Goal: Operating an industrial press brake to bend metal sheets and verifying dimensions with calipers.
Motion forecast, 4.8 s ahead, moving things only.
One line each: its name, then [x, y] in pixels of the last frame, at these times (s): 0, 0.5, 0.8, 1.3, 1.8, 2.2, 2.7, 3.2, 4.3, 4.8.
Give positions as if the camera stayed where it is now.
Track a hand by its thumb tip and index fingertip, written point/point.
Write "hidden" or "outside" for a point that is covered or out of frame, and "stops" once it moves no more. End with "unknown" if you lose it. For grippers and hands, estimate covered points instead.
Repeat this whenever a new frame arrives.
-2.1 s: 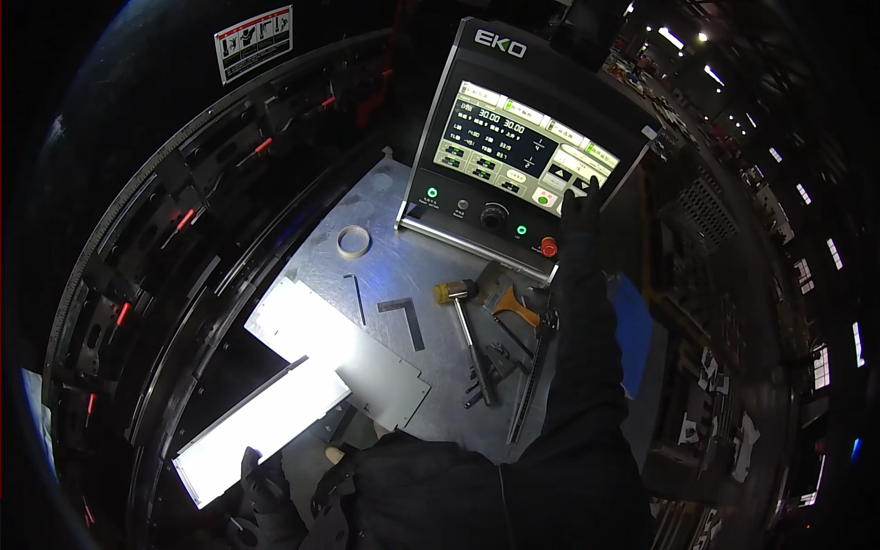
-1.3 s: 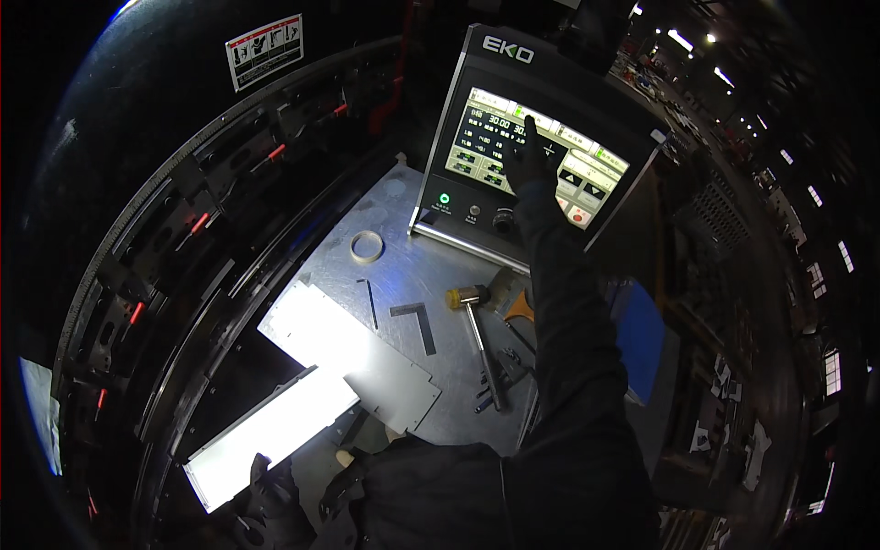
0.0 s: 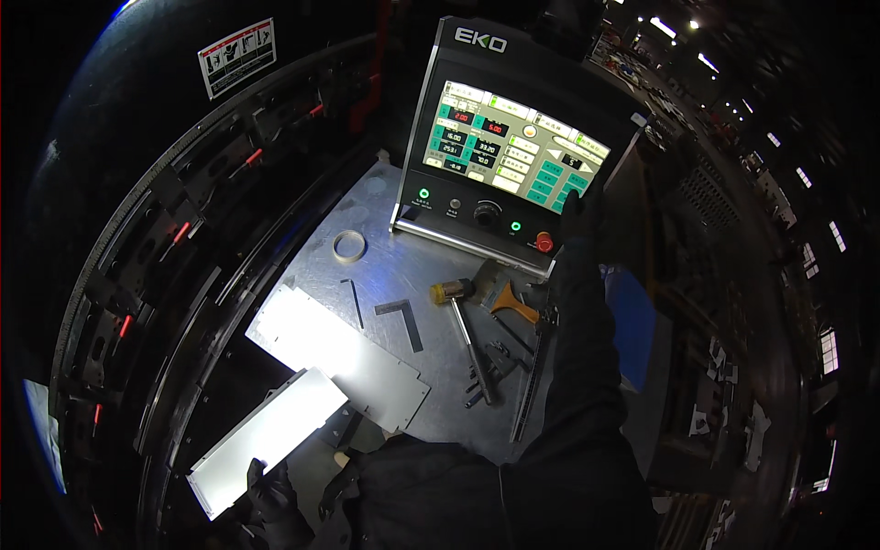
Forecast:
flanged sheet metal panel: [267, 441] [269, 441] [267, 446] [267, 449] [232, 430] [205, 408] [199, 407] [199, 403] [199, 397] [202, 392]
left hand: [276, 465]/[254, 456] [259, 466]/[261, 455] [272, 473]/[258, 458] [254, 472]/[252, 461] [238, 448]/[227, 441] [195, 418]/[193, 412] [187, 409]/[188, 402] [185, 403]/[187, 399] [186, 400]/[182, 398] [203, 393]/[183, 395]
right hand: [570, 190]/[592, 168] [529, 187]/[547, 160] [541, 225]/[563, 203] [450, 253]/[456, 225] [278, 375]/[272, 379] [225, 336]/[228, 342] [222, 338]/[221, 338] [221, 325]/[221, 324] [221, 306]/[222, 309] [220, 311]/[221, 315]

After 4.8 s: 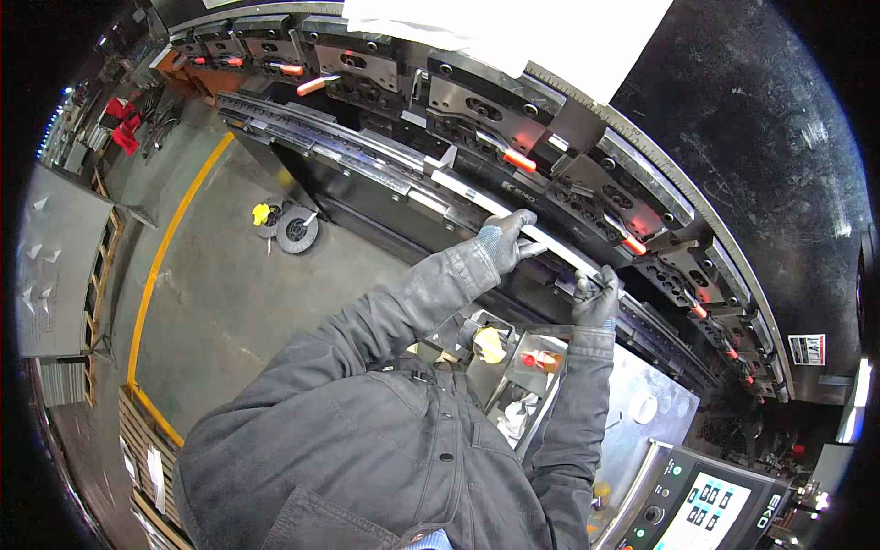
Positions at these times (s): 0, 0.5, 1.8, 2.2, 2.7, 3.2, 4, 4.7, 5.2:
flanged sheet metal panel: [527, 228] [527, 227] [519, 246] [491, 343] [526, 395] [522, 434] [513, 449] [516, 446] [536, 441]
dark metal try square: [594, 459] [594, 459] [594, 459] [594, 459] [585, 455] [641, 440] [628, 432] [615, 442] [643, 470]
left hand: [532, 239]/[532, 215] [535, 242]/[531, 216] [510, 251]/[505, 226] [482, 305]/[492, 301] [565, 362]/[570, 383] [550, 426]/[558, 441] [561, 429]/[554, 457] [565, 427]/[573, 466] [575, 426]/[579, 455]
right hand: [608, 260]/[601, 257] [603, 263]/[594, 261] [565, 277]/[555, 273] [559, 436]/[572, 434] [584, 454]/[598, 446] [621, 441]/[659, 431] [611, 437]/[646, 420] [593, 453]/[633, 430] [622, 472]/[671, 457]

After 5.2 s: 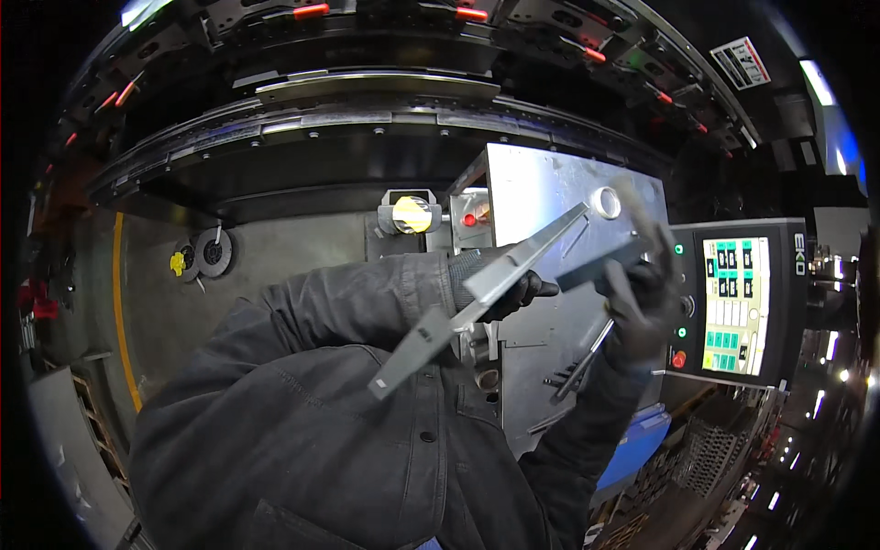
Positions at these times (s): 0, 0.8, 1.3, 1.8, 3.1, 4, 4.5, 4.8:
flanged sheet metal panel: [488, 286] [493, 290] [492, 290] [479, 293] [620, 458] [565, 485] stops
dark metal try square: [630, 247] [553, 245] [559, 249] [584, 249] [608, 294] stops
left hand: [523, 246]/[548, 276] [542, 230]/[571, 229] [512, 223]/[541, 224] [521, 231]/[544, 245] [599, 427]/[601, 421] [576, 339]/[580, 339] [534, 317]/[538, 319] [529, 319]/[533, 320]
right hand: [607, 265]/[656, 220] [523, 293]/[565, 211] [525, 300]/[570, 215] [561, 287]/[611, 219] [527, 445]/[579, 449] [508, 488]/[536, 502] [504, 487]/[544, 501] [506, 488]/[544, 503]

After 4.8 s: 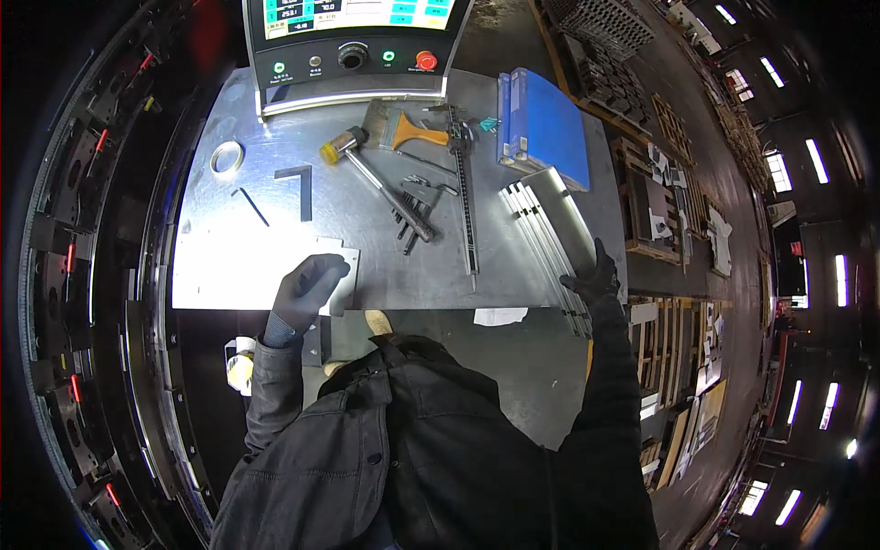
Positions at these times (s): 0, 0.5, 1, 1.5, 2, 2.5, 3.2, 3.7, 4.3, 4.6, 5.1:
flanged sheet metal panel: [568, 227] [572, 234] [579, 243] stops
left hand: [335, 267]/[341, 258] [345, 284]/[349, 270] [320, 298]/[325, 286] [274, 358]/[274, 342] [274, 361]/[273, 344] [277, 362]/[275, 344] [279, 365]/[278, 348] [293, 371]/[297, 354] [293, 387]/[296, 371] stops
right hand: [563, 278]/[596, 237] [565, 280]/[601, 245] [569, 223]/[592, 199] outside [461, 28]/[468, 5] [425, 31]/[430, 11] [404, 100]/[402, 76] [513, 232]/[521, 212] [530, 218]/[536, 192] [532, 214]/[538, 186] [534, 216]/[545, 191]

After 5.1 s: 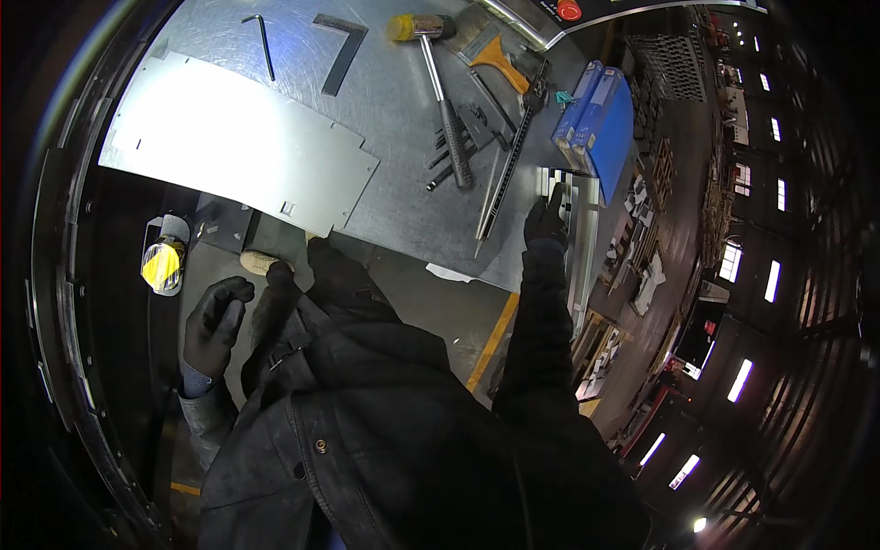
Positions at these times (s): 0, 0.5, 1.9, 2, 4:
left hand: [232, 304]/[240, 281] [238, 303]/[247, 280] [260, 306]/[269, 291] [261, 306]/[270, 291] [266, 300]/[275, 286]
right hand: [537, 196]/[558, 179] [571, 203]/[586, 178] [569, 162]/[550, 152] [568, 162]/[549, 153] [603, 170]/[583, 170]

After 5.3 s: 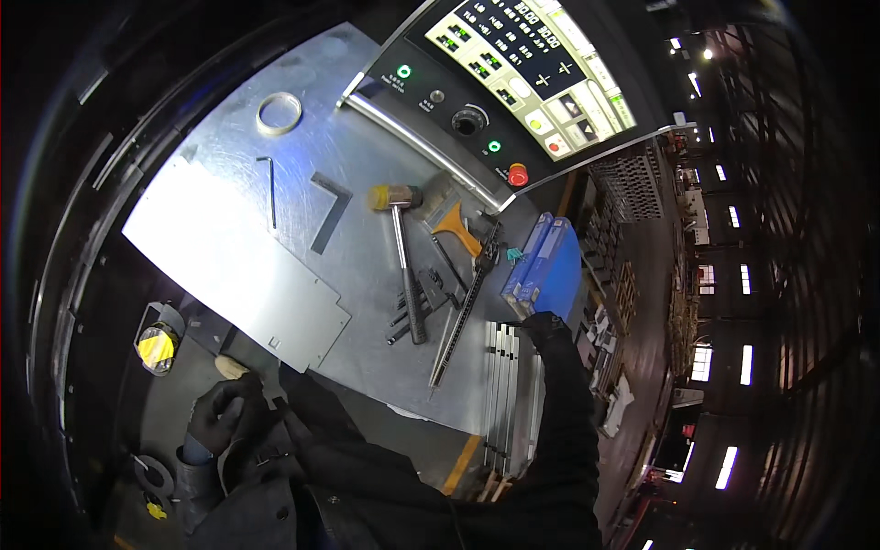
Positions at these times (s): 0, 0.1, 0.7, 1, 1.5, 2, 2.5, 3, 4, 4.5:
flat notched metal sheet: [231, 264] [231, 264] [231, 264] [241, 253] [237, 261] [237, 267] [240, 270] [255, 256] [275, 223] [143, 391]
left hand: [237, 404]/[242, 389] [233, 405]/[239, 389] [235, 371]/[238, 355] [235, 341]/[239, 332] [270, 307]/[271, 308] [273, 297]/[277, 308] [262, 309]/[267, 312] [281, 320]/[282, 311] [243, 310]/[258, 309] [102, 356]/[114, 340]
right hand: [524, 328]/[521, 312] [521, 319]/[522, 297] [303, 329]/[315, 253] [308, 313]/[325, 237] [307, 315]/[323, 237] [306, 324]/[318, 240] [287, 324]/[309, 244] [348, 275]/[347, 244] [392, 244]/[385, 238] [224, 375]/[220, 365]

